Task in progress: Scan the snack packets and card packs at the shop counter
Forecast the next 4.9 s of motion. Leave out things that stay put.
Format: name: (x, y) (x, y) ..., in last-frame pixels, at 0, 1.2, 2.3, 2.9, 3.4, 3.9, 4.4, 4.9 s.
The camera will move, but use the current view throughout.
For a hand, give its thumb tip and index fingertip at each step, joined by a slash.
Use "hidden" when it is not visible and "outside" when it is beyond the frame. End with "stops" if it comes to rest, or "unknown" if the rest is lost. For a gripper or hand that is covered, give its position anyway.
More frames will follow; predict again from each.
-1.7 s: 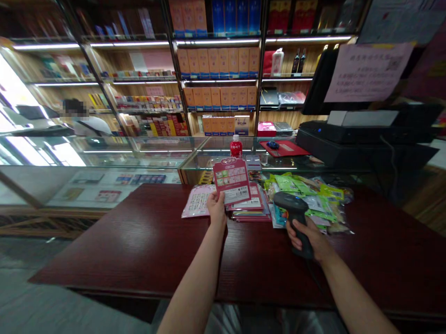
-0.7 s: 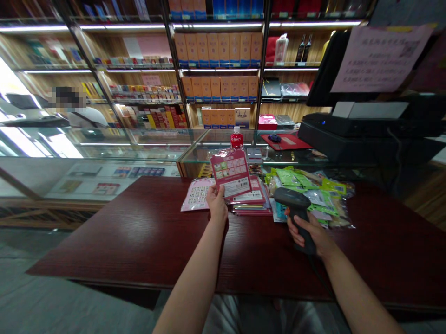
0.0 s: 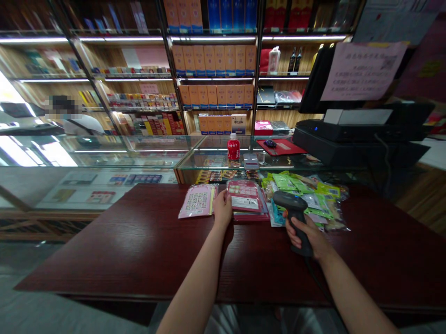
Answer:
pink card pack: (198, 200) (198, 200) hidden (235, 177) (234, 176) (241, 191) (245, 194) (246, 197)
left hand: (231, 196)/(230, 191) (240, 201)/(237, 193) unknown

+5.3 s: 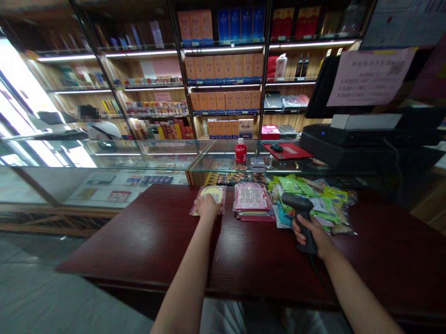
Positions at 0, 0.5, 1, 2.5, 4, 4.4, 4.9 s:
yellow card pack: (210, 198) (210, 201) (208, 200) (245, 177) (251, 197) stops
left hand: (223, 204)/(211, 199) (214, 211)/(196, 204) (204, 204)/(198, 205) (241, 193)/(239, 193) (236, 197)/(233, 195) (224, 209)/(205, 200) (208, 213)/(193, 207)

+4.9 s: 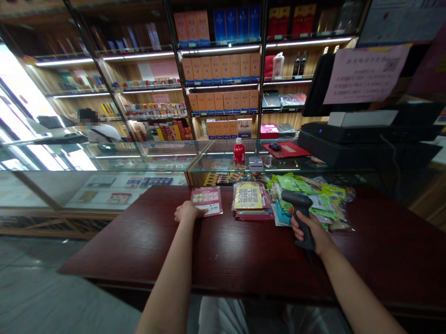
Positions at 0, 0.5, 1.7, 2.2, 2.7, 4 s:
red card pack with white label: (207, 201) (212, 181) (235, 174) (241, 186) (249, 190) (247, 191)
left hand: (206, 212)/(192, 207) (212, 190)/(207, 188) (233, 189)/(231, 188) (235, 194)/(235, 194) (242, 200)/(241, 196) (248, 200)/(238, 197)

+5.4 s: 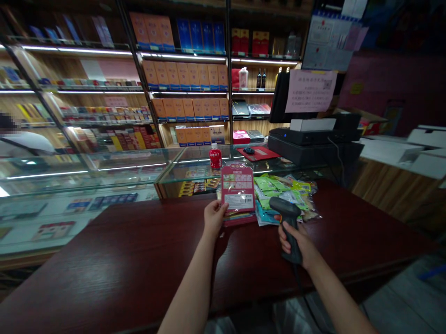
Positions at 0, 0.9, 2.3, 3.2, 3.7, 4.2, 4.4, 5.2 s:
black handheld barcode scanner: (289, 221) (292, 232) (304, 228) (305, 229) (304, 229) (303, 227) (303, 228) (293, 230)
yellow card pack: (232, 201) (232, 201) (232, 201) (232, 201) (232, 201) (232, 197) (230, 197) (238, 187)
red card pack with white label: (238, 189) (238, 186) (195, 213) (181, 213) stops
left hand: (230, 203)/(228, 204) (229, 202)/(227, 203) (183, 218)/(183, 223) (187, 222)/(188, 217) (217, 208)/(214, 207) (230, 204)/(222, 207) (227, 204)/(218, 208) (234, 203)/(229, 202)
right hand: (282, 223)/(277, 219) (283, 240)/(281, 237) (295, 231)/(290, 230) (298, 233)/(292, 231) (297, 231)/(291, 229) (297, 230)/(291, 229) (297, 229)/(291, 228) (284, 234)/(281, 229)

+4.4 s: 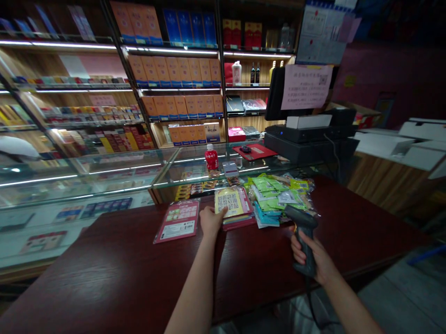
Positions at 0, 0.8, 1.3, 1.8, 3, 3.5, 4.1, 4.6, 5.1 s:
black handheld barcode scanner: (304, 231) (295, 234) (292, 240) (293, 240) (308, 231) stops
yellow card pack: (229, 202) (238, 191) (239, 187) (238, 187) (187, 217) (187, 220) (183, 221) (189, 216) (189, 216)
left hand: (226, 208)/(217, 212) (233, 208)/(228, 206) (233, 208)/(229, 206) (232, 208)/(229, 206) (169, 225)/(171, 221) (190, 225)/(178, 221) (187, 227)/(174, 229) (193, 225)/(181, 225) (192, 225)/(181, 224)
right hand: (298, 232)/(292, 231) (286, 240)/(282, 232) (282, 247)/(282, 244) (283, 248)/(282, 245) (304, 232)/(297, 230) stops

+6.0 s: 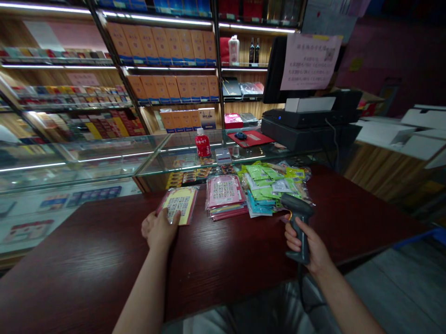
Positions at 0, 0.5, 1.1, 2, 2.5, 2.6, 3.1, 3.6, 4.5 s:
black handheld barcode scanner: (298, 217) (296, 219) (297, 217) (298, 220) (294, 217) (294, 218) (295, 218) (291, 220) (258, 223)
pink card pack: (224, 190) (224, 190) (224, 190) (224, 190) (224, 190) (224, 190) (222, 192) (218, 192) (218, 179)
left hand: (177, 212)/(166, 210) (175, 214)/(163, 211) (175, 213)/(163, 210) (210, 194)/(206, 195) unknown
right hand: (294, 219)/(288, 219) (293, 219)/(286, 218) (293, 217)/(287, 216) (293, 219)/(289, 218) (289, 217)/(284, 216) (290, 218)/(284, 217) (291, 219)/(286, 217) (285, 219)/(281, 218) (246, 229)/(252, 226)

